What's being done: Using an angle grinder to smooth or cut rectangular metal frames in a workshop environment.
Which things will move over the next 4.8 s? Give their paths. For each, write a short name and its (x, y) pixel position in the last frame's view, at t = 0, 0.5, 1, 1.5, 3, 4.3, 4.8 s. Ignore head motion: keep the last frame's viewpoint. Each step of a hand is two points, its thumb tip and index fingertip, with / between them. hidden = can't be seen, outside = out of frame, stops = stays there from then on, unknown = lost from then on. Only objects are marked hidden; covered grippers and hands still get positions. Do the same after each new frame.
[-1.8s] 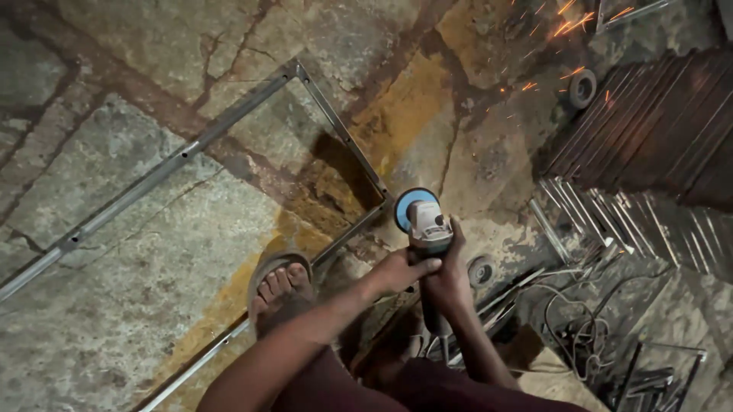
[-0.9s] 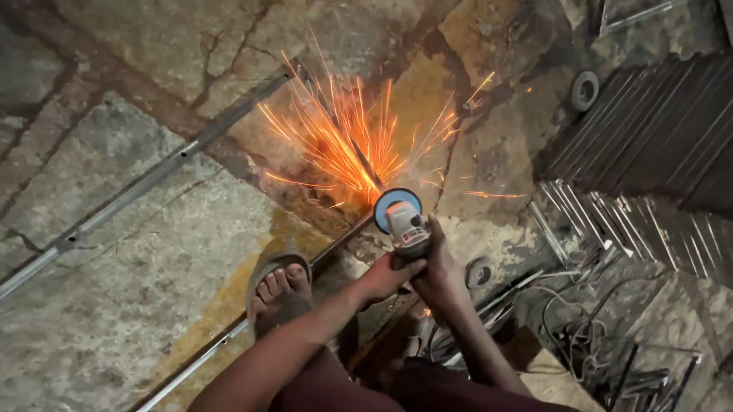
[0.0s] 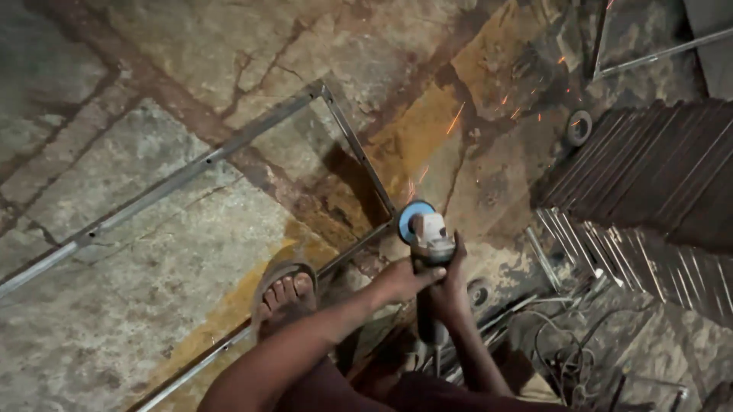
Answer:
angle grinder with blue disc: (429, 238) (420, 213) (393, 185) (397, 182) (505, 292) (475, 304) (473, 269)
rectangular metal frame: (204, 246) (204, 246) (204, 246) (204, 246) (132, 306) outside (57, 297)
left hand: (441, 278)/(434, 269) (436, 251)/(431, 248) (409, 217)/(409, 207) (411, 219)/(411, 209) (287, 294)/(277, 277) (132, 338)/(123, 319) (332, 299)/(333, 288)
right hand: (423, 269)/(461, 231) (417, 243)/(458, 204) (396, 216)/(429, 167) (395, 221)/(431, 174) (492, 316)/(521, 293) (463, 322)/(493, 305) (468, 308)/(503, 259)

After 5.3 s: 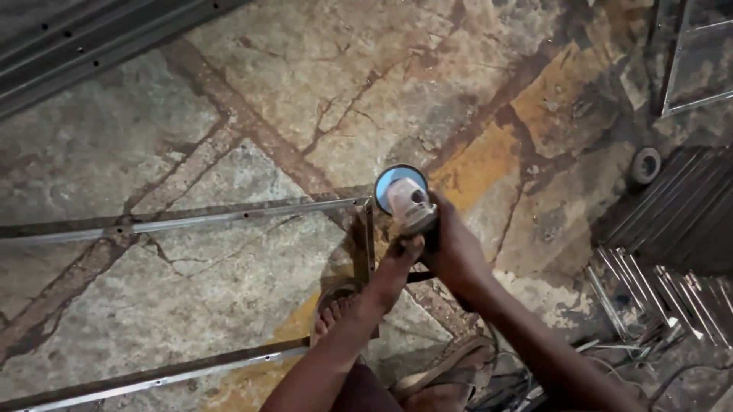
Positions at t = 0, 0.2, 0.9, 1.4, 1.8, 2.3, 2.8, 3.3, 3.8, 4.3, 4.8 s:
angle grinder with blue disc: (409, 205) (397, 201) (396, 198) (399, 198) (397, 198) (392, 200) (399, 205) stops
left hand: (417, 243)/(426, 237) (414, 232)/(416, 223) (415, 231)/(420, 222) (419, 229)/(425, 220) (412, 230)/(414, 222) (414, 231)/(418, 220) (416, 233)/(421, 230) (418, 238)/(422, 234) (417, 245)/(423, 239) (414, 239)/(421, 234) (413, 240)/(420, 232)
right hand: (411, 250)/(438, 193) (403, 241)/(419, 192) (414, 235)/(421, 184) (411, 238)/(423, 187) (409, 235)/(419, 186) (408, 235)/(420, 186) (401, 244)/(425, 191) (401, 246)/(421, 196) (404, 246)/(424, 197) (398, 248)/(421, 197) (402, 251)/(417, 200)

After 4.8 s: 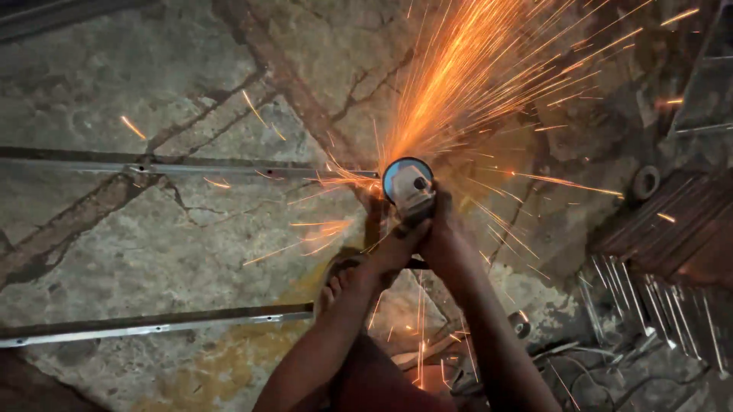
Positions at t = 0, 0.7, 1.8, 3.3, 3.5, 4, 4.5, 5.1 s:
angle grinder with blue disc: (412, 192) (405, 189) (419, 199) (405, 214) (406, 215) (408, 219) (411, 214) (413, 205)
left hand: (427, 226)/(432, 219) (426, 225)/(432, 217) (429, 230)/(431, 221) (416, 253)/(418, 249) (415, 249)/(420, 246) (418, 254)/(419, 249) (421, 243)/(423, 236) (422, 241)/(421, 251)
right hand: (417, 235)/(437, 185) (426, 225)/(436, 177) (422, 236)/(440, 186) (407, 251)/(437, 209) (407, 249)/(436, 213) (409, 256)/(444, 218) (412, 241)/(447, 206) (415, 244)/(452, 202)

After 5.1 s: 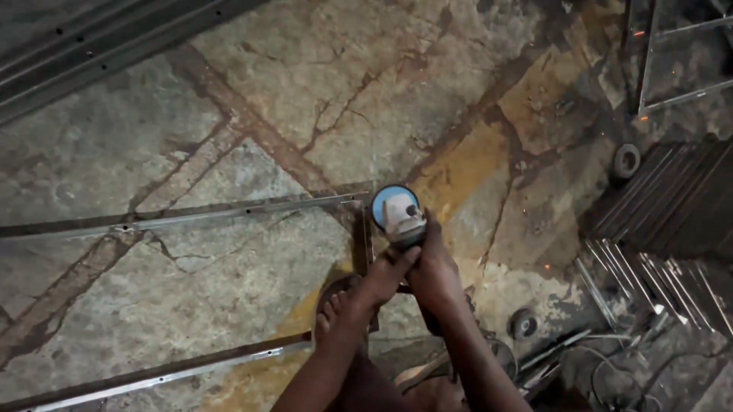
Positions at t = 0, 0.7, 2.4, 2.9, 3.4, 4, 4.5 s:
angle grinder with blue disc: (402, 220) (391, 206) hidden hidden outside outside (727, 394)
rectangular metal frame: (183, 295) (183, 295) (236, 296) (215, 306) (306, 385) (277, 270) (268, 282)
left hand: (417, 254)/(420, 264) (402, 235)/(413, 241) (323, 336)/(316, 316) (328, 316)/(323, 300) (387, 363)/(367, 350) (345, 258)/(314, 240) (307, 309)/(258, 308)
right hand: (405, 257)/(436, 213) (392, 244)/(405, 194) unknown

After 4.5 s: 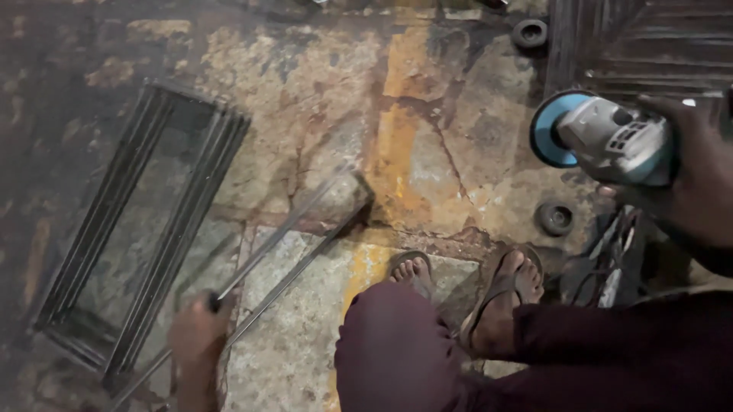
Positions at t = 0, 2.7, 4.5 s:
angle grinder with blue disc: (609, 138) (555, 148) (565, 171)
rectangular metal frame: (240, 292) (295, 292) (356, 274)
left hand: (233, 291)/(212, 303) (274, 251)/(273, 250) (368, 325)/(368, 318)
right hand: (606, 199)/(644, 103) (585, 197)/(612, 116) (565, 221)/(590, 141)

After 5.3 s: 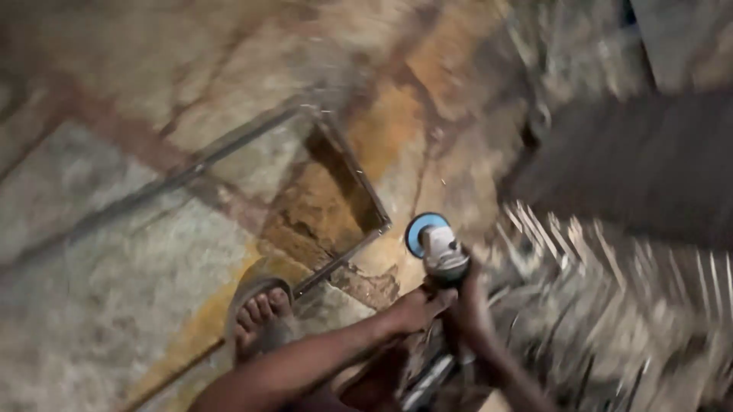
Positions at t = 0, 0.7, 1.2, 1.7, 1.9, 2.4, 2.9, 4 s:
angle grinder with blue disc: (441, 252) (407, 248) (408, 242) (409, 235) (413, 239) stops
left hand: (447, 293)/(443, 295) (422, 278)/(421, 282) (420, 272)/(423, 275) (420, 270)/(422, 271) (420, 271)/(422, 272) (416, 272)/(418, 272) (418, 274)/(420, 279) (420, 272)/(423, 273)
right hand: (431, 285)/(458, 243) (402, 275)/(433, 244) (408, 273)/(435, 239) (411, 273)/(440, 235) (410, 273)/(443, 234) (408, 271)/(440, 236) (414, 273)/(444, 236) (417, 274)/(441, 234)

